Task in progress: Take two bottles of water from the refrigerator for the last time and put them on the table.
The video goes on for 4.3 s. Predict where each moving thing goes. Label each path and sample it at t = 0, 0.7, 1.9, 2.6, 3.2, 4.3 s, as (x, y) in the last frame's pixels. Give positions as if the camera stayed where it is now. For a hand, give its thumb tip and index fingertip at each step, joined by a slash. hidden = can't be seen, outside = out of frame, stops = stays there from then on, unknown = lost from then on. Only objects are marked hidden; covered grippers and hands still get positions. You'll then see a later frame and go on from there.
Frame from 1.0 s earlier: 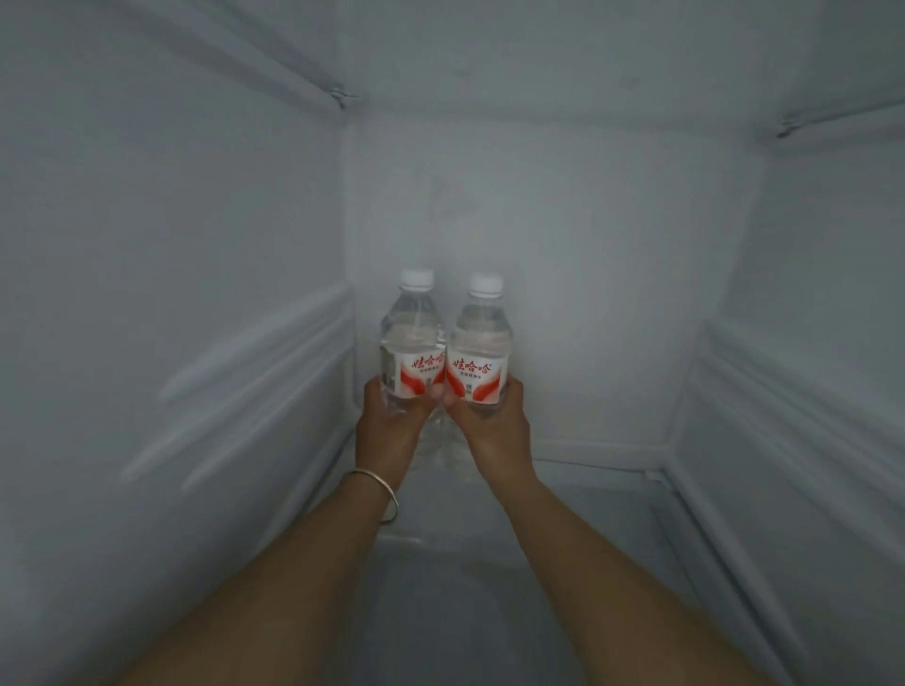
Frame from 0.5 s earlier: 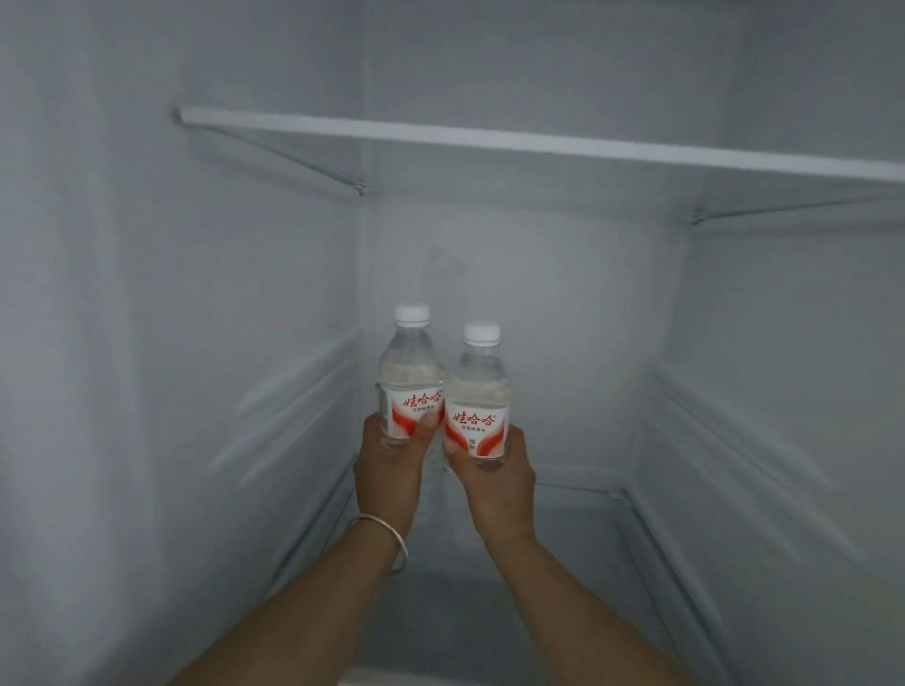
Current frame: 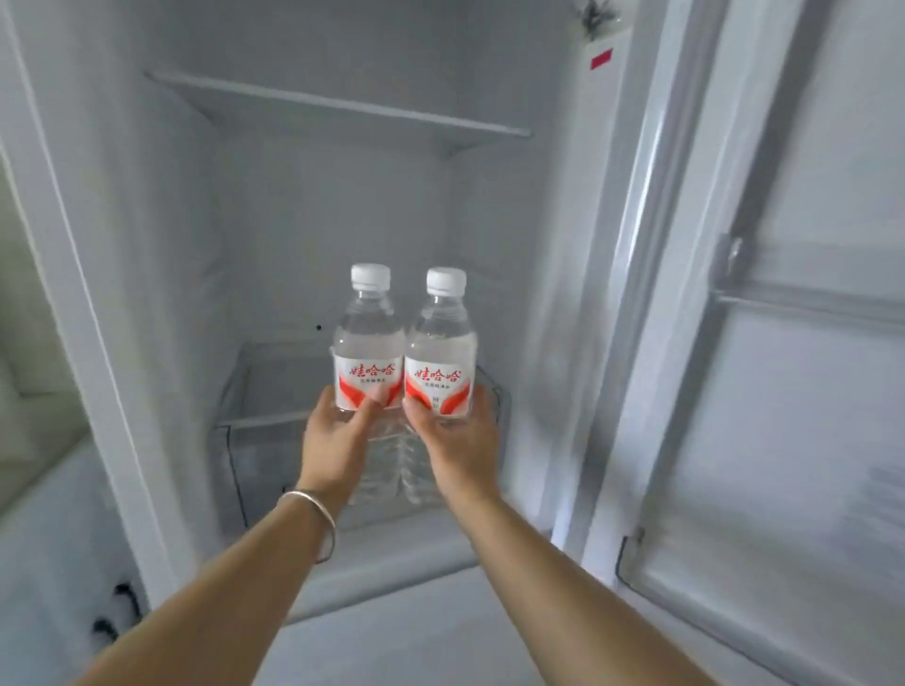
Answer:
clear water bottle with red and white label: (369, 379) outside outside outside (777, 477) (727, 500)
clear water bottle with red and white label: (440, 383) outside outside outside (808, 467) (751, 489)
left hand: (394, 391)/(383, 382) outside outside outside (832, 476)/(754, 470) (757, 513)/(718, 488)
right hand: (400, 404)/(433, 391) outside outside outside (813, 486)/(781, 465) (759, 511)/(735, 480)

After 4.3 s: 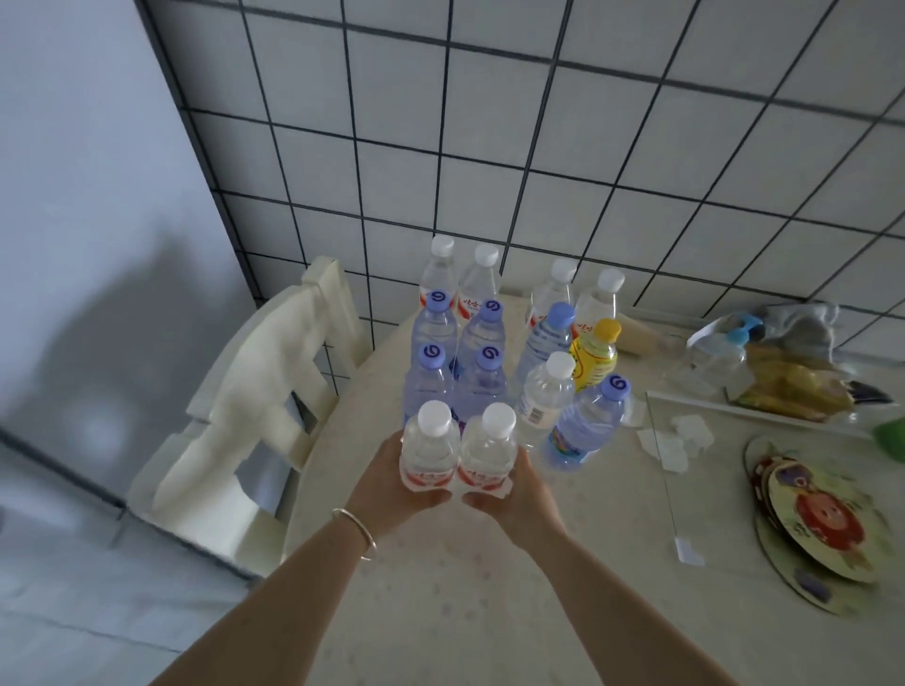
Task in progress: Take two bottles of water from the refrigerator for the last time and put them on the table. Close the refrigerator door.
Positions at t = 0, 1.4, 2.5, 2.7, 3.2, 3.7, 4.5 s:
white refrigerator door: (99, 255) outside outside outside outside outside outside

